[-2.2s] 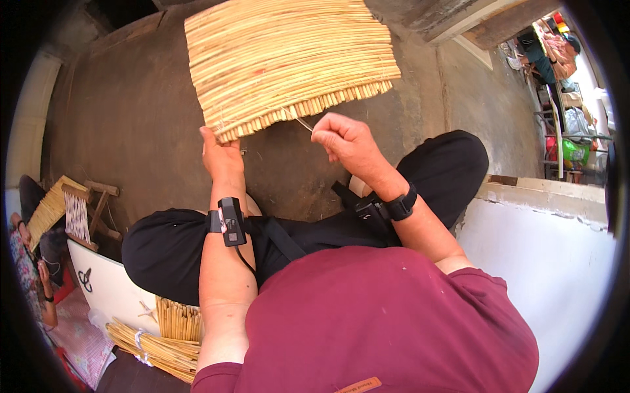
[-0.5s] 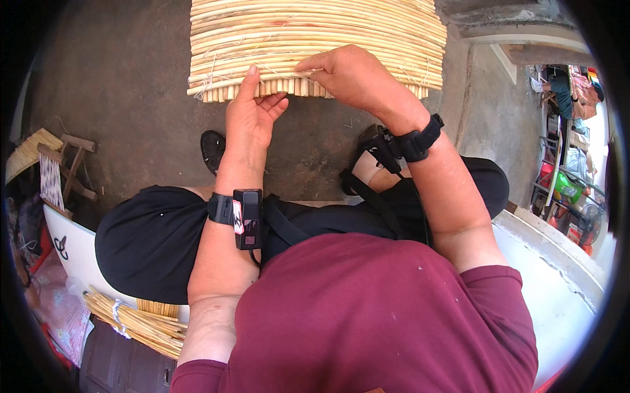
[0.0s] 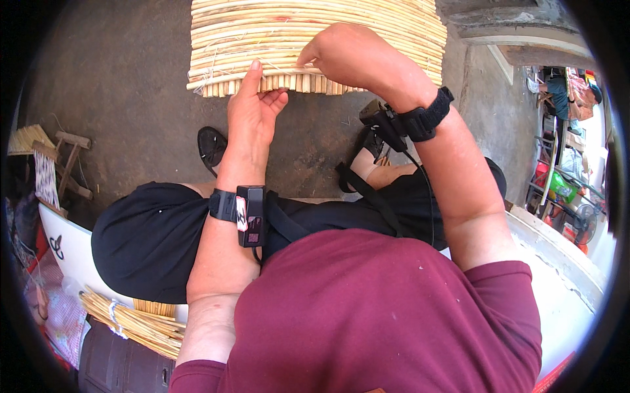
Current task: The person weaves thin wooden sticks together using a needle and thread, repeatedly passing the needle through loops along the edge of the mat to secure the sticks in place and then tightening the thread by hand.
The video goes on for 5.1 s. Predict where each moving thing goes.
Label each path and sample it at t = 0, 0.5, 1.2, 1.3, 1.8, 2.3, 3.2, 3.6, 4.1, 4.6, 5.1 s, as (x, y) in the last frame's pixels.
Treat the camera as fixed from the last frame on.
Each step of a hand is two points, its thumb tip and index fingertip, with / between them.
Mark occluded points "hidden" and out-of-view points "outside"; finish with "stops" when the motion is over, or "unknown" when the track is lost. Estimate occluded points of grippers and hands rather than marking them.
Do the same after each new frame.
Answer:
woven stick mat: (305, 29) (293, 26) (292, 27) (291, 26) (264, 32) (262, 30) (270, 29) (271, 27) (316, 9) outside outside
right hand: (319, 58)/(302, 56) (320, 52)/(314, 51) (318, 51)/(313, 50) (313, 49)/(305, 52) (294, 53)/(295, 52) (292, 62)/(286, 60) (301, 50)/(302, 49) (299, 54)/(296, 52) (292, 69)/(294, 66) (285, 77)/(286, 73) (290, 85)/(289, 77)

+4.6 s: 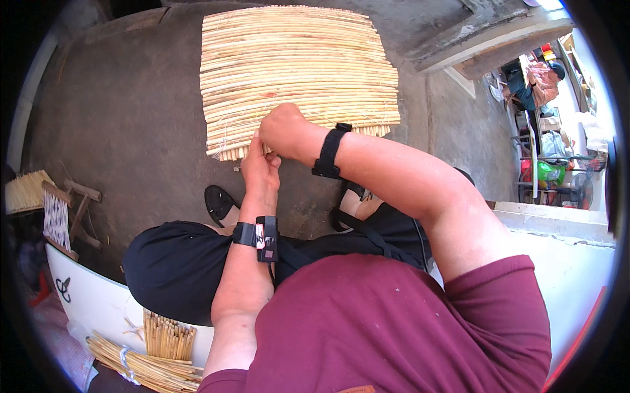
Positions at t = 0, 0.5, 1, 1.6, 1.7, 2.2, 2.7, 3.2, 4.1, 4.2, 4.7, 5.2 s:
woven stick mat: (298, 71) (297, 72) (298, 83) (326, 46) (354, 19) (523, 87) (496, 95) (432, 96) (422, 168) (374, 154) (335, 141) (324, 133)
needle with thread: hidden hidden hidden hidden (353, 61) hidden hidden hidden hidden hidden (355, 125) (359, 110)
left hand: (254, 133)/(263, 133) (256, 131)/(264, 134) (260, 131)/(265, 131) (270, 115)/(288, 113) (290, 121)/(302, 121) (402, 181)/(427, 139) (352, 194)/(395, 173) (310, 192)/(339, 169) (303, 207)/(309, 163) (273, 180)/(286, 147) (296, 129)/(329, 93) (324, 106)/(324, 82)
right hand: (277, 141)/(277, 138) (282, 147)/(280, 141) (282, 130)/(279, 118) (345, 90)/(346, 60) (374, 71)/(381, 48) (537, 147)/(533, 129) (519, 169)/(506, 135) (466, 148)/(456, 119) (462, 155)/(464, 145) (419, 138)/(416, 131) (353, 138)/(351, 139) (353, 119)/(370, 109)

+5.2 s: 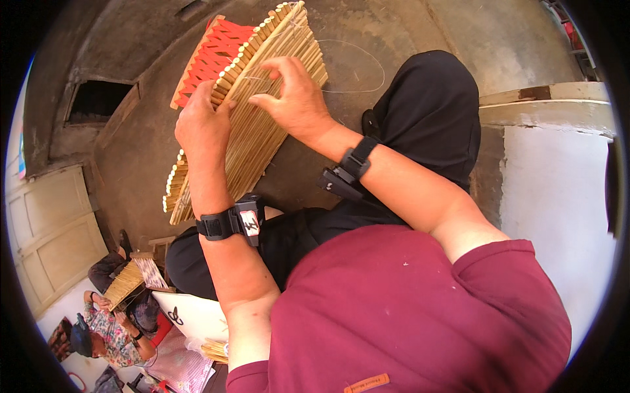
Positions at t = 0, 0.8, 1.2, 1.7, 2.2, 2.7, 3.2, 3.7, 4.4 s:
woven stick mat: (251, 120) (253, 117) (263, 119) (270, 120) (274, 118) (273, 122) (259, 118) (258, 118) hidden
needle with thread: (258, 80) (258, 92) (269, 89) (267, 96) (279, 102) (263, 94) (260, 90) stops
left hand: (231, 101)/(214, 84) (236, 104)/(218, 85) (247, 113)/(231, 90) (254, 102)/(233, 93) (258, 99)/(238, 91) (252, 103)/(235, 97) (239, 93)/(215, 92) (237, 91)/(212, 90) unknown
right hand: (259, 92)/(271, 68) (270, 107)/(281, 112) (272, 76)/(279, 86) (264, 90)/(267, 101) (286, 103)/(289, 116) (265, 93)/(270, 104) (275, 92)/(277, 97) (269, 99)/(259, 82) (267, 95)/(258, 84)

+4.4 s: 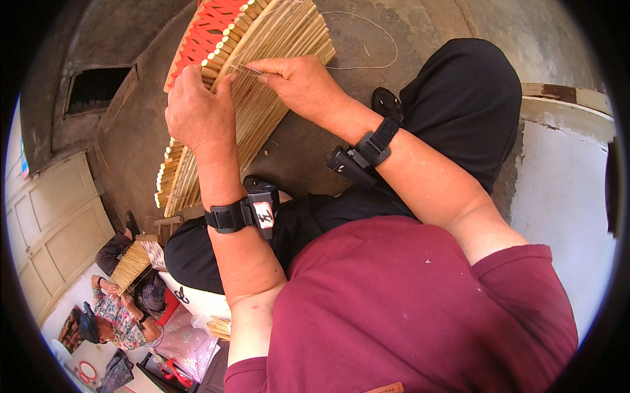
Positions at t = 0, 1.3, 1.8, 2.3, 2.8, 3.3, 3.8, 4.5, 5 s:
woven stick mat: hidden (252, 105) (254, 105) (257, 107) (264, 108) (283, 95) (280, 88) (268, 88) (268, 90)
needle with thread: (248, 70) (250, 70) (249, 71) (251, 73) (270, 85) (317, 123) (330, 134) hidden hidden
right hand: (262, 78)/(251, 64) (263, 76)/(252, 67) (264, 77)/(253, 67) (264, 77)/(257, 65) (286, 89)/(276, 83) (325, 122)/(311, 119) (331, 126)/(318, 127) (325, 116)/(313, 118) (317, 108)/(312, 110)

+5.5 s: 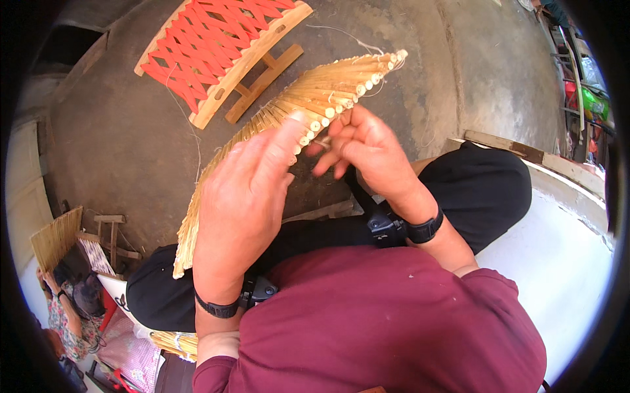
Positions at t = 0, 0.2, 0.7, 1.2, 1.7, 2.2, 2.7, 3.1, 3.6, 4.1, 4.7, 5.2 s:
woven stick mat: (281, 116) (278, 155) (239, 222) (237, 234) (253, 230) (246, 226) (222, 229) (175, 291) (61, 271) (28, 122) hidden hidden
needle with thread: (321, 143) (279, 129) (254, 224) (256, 246) (264, 229) (291, 179) (262, 185) (225, 291) (267, 310) hidden hidden hidden
left hand: (280, 178)/(298, 137) (253, 192)/(254, 166) (214, 243)/(229, 229) (254, 263)/(257, 260) (253, 248)/(252, 244) (238, 250)/(157, 242) (237, 251)/(180, 225) (185, 346)/(126, 329) unknown
right hand: (345, 135)/(337, 125) (416, 110)/(416, 107) (279, 227)/(269, 223) (260, 243)/(259, 239) (278, 205)/(282, 211) (300, 128)/(302, 150) (253, 178)/(249, 196) (217, 274)/(225, 284) (264, 338)/(243, 328) unknown

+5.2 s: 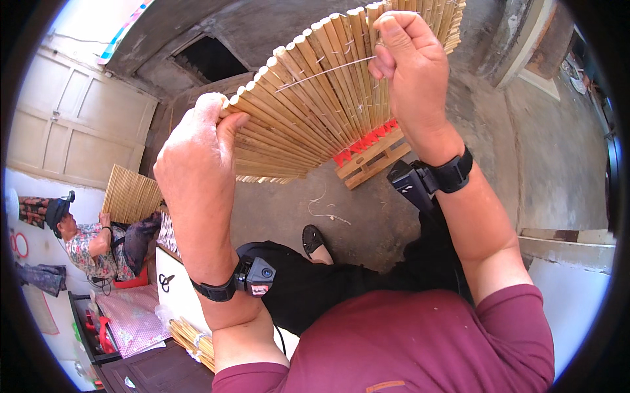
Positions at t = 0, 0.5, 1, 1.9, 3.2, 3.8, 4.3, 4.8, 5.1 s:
woven stick mat: (315, 98) (317, 87) (308, 82) (318, 80) (321, 82) (322, 82) (322, 83) (342, 97) (401, 179)
needle with thread: (378, 29) (273, 96) (273, 102) (287, 108) (291, 109) (291, 110) (295, 112) (314, 143) (376, 232)
left hand: (242, 115)/(221, 101) (231, 95)/(215, 95) (243, 95)/(223, 98) (250, 99)/(230, 102) (250, 101)/(228, 103) (250, 101)/(228, 104) (249, 102)/(227, 103) (276, 142)/(253, 139) (323, 248)/(321, 224)
right hand: (383, 24)/(374, 27) (300, 104)/(297, 101) (296, 117)/(274, 97) (305, 114)/(275, 89) (310, 116)/(279, 93) (314, 119)/(281, 98) (313, 118)/(283, 99) (329, 154)/(306, 131) (389, 243)/(376, 231)

